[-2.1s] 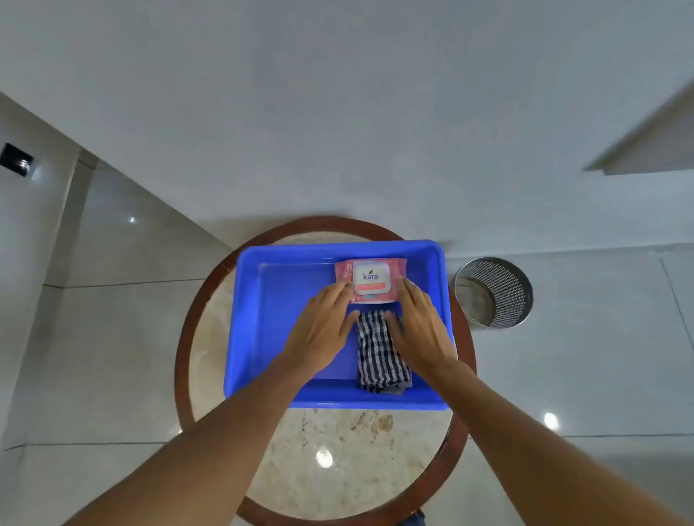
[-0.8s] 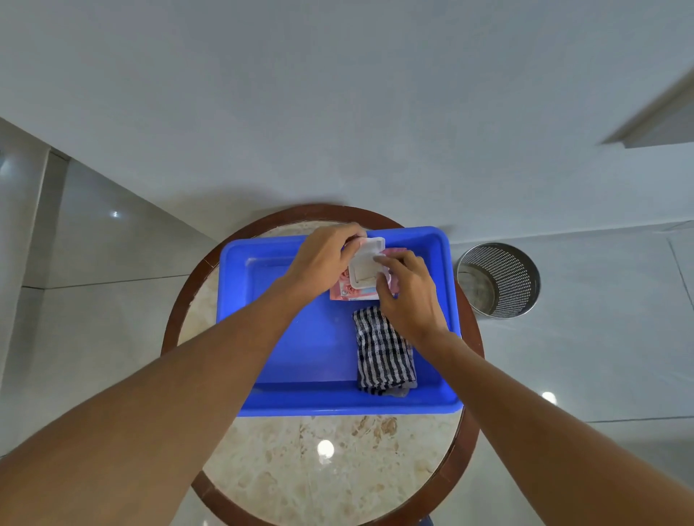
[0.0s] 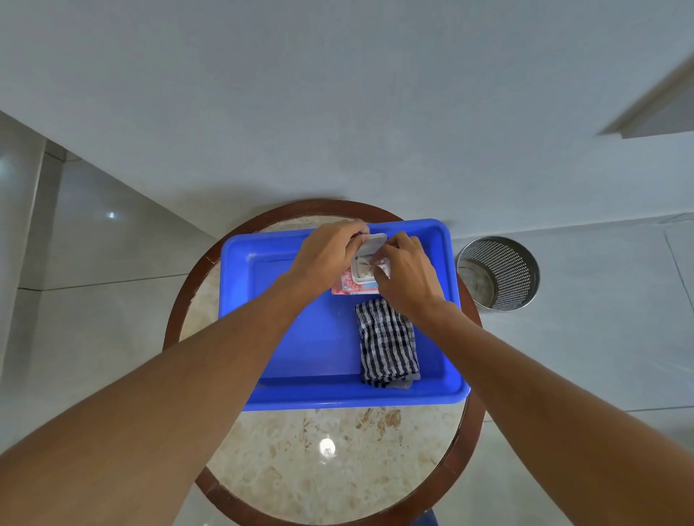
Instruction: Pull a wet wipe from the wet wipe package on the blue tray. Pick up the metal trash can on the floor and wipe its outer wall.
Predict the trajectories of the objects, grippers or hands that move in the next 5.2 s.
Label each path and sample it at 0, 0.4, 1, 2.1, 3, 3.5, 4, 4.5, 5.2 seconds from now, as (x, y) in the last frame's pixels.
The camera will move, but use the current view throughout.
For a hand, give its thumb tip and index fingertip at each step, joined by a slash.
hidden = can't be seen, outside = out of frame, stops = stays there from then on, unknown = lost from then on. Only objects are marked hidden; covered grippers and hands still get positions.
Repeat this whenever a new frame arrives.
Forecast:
white wet wipe: (380, 266) (393, 262) (412, 274) (395, 277) (426, 252) (648, 273) (643, 344) (630, 334) (589, 297)
perforated metal trash can: (498, 273) (498, 273) (498, 273) (498, 273) (498, 273) (498, 273) (496, 272) (508, 271) (562, 302)
left hand: (362, 231)/(360, 240) (364, 240)/(363, 245) (358, 282)/(365, 272) (386, 267)/(394, 270) (396, 251)/(409, 257) (547, 216)/(548, 227) (524, 312)/(519, 313) (529, 269)/(526, 273) (580, 278)/(570, 284)
right hand: (380, 265)/(378, 258) (412, 266)/(411, 265) (411, 276)/(415, 271) (406, 269)/(403, 271) (431, 244)/(414, 242) (655, 271)/(643, 263) (647, 344)/(646, 337) (627, 336)/(631, 328) (590, 308)/(599, 290)

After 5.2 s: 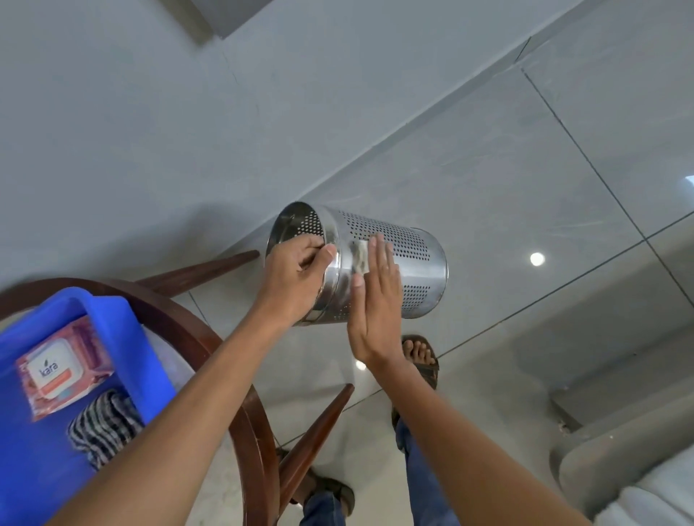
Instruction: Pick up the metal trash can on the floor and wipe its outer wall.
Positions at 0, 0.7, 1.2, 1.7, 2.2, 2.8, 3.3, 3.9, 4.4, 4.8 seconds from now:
white wet wipe: (363, 256) (442, 277) (392, 240) (422, 252) (421, 268) (407, 225) (432, 260) (407, 216) (389, 212) (374, 209)
perforated metal trash can: (358, 264) (352, 252) (340, 238) (331, 238) (335, 243) (357, 231) (342, 241) (342, 241) (345, 248) (337, 269)
left hand: (329, 245)/(330, 254) (342, 300)/(345, 260) (354, 265)/(357, 252) (340, 269)/(342, 250) (362, 246)/(361, 241) (350, 261)/(351, 231) (359, 313)/(370, 286) (370, 271)/(372, 260) (352, 298)/(352, 272) (364, 265)/(353, 250)
right hand: (364, 274)/(378, 238) (436, 276)/(447, 269) (371, 262)/(395, 224) (417, 256)/(426, 240) (423, 261)/(429, 254) (395, 242)/(408, 207) (428, 253)/(428, 249) (381, 253)/(391, 211) (439, 248)/(434, 242) (430, 257)/(427, 246)

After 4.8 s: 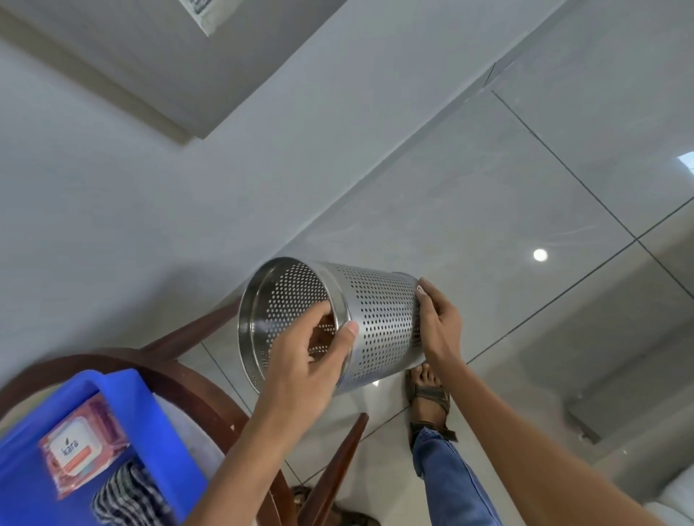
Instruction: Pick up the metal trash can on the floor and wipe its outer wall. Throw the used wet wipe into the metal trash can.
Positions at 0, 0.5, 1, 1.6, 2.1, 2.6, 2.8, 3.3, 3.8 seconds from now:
white wet wipe: (359, 265) (340, 264) (396, 297) (436, 321) (439, 318) (389, 301) (352, 304) (333, 313) (318, 309)
perforated metal trash can: (331, 323) (326, 282) (315, 294) (303, 275) (314, 291) stops
left hand: (354, 324)/(343, 305) (337, 329)/(343, 307) (322, 337)/(325, 315) (323, 317)/(327, 304) (330, 335)/(337, 327) (331, 317)/(333, 317) (325, 298)/(340, 306) (325, 329)/(325, 321) (296, 345)/(293, 326)
right hand: (421, 291)/(418, 279) (335, 293)/(330, 254) (408, 279)/(400, 294) (437, 319)/(433, 317) (445, 308)/(440, 305) (392, 300)/(390, 294) (357, 299)/(360, 290) (340, 318)/(338, 316) (324, 305)/(327, 308)

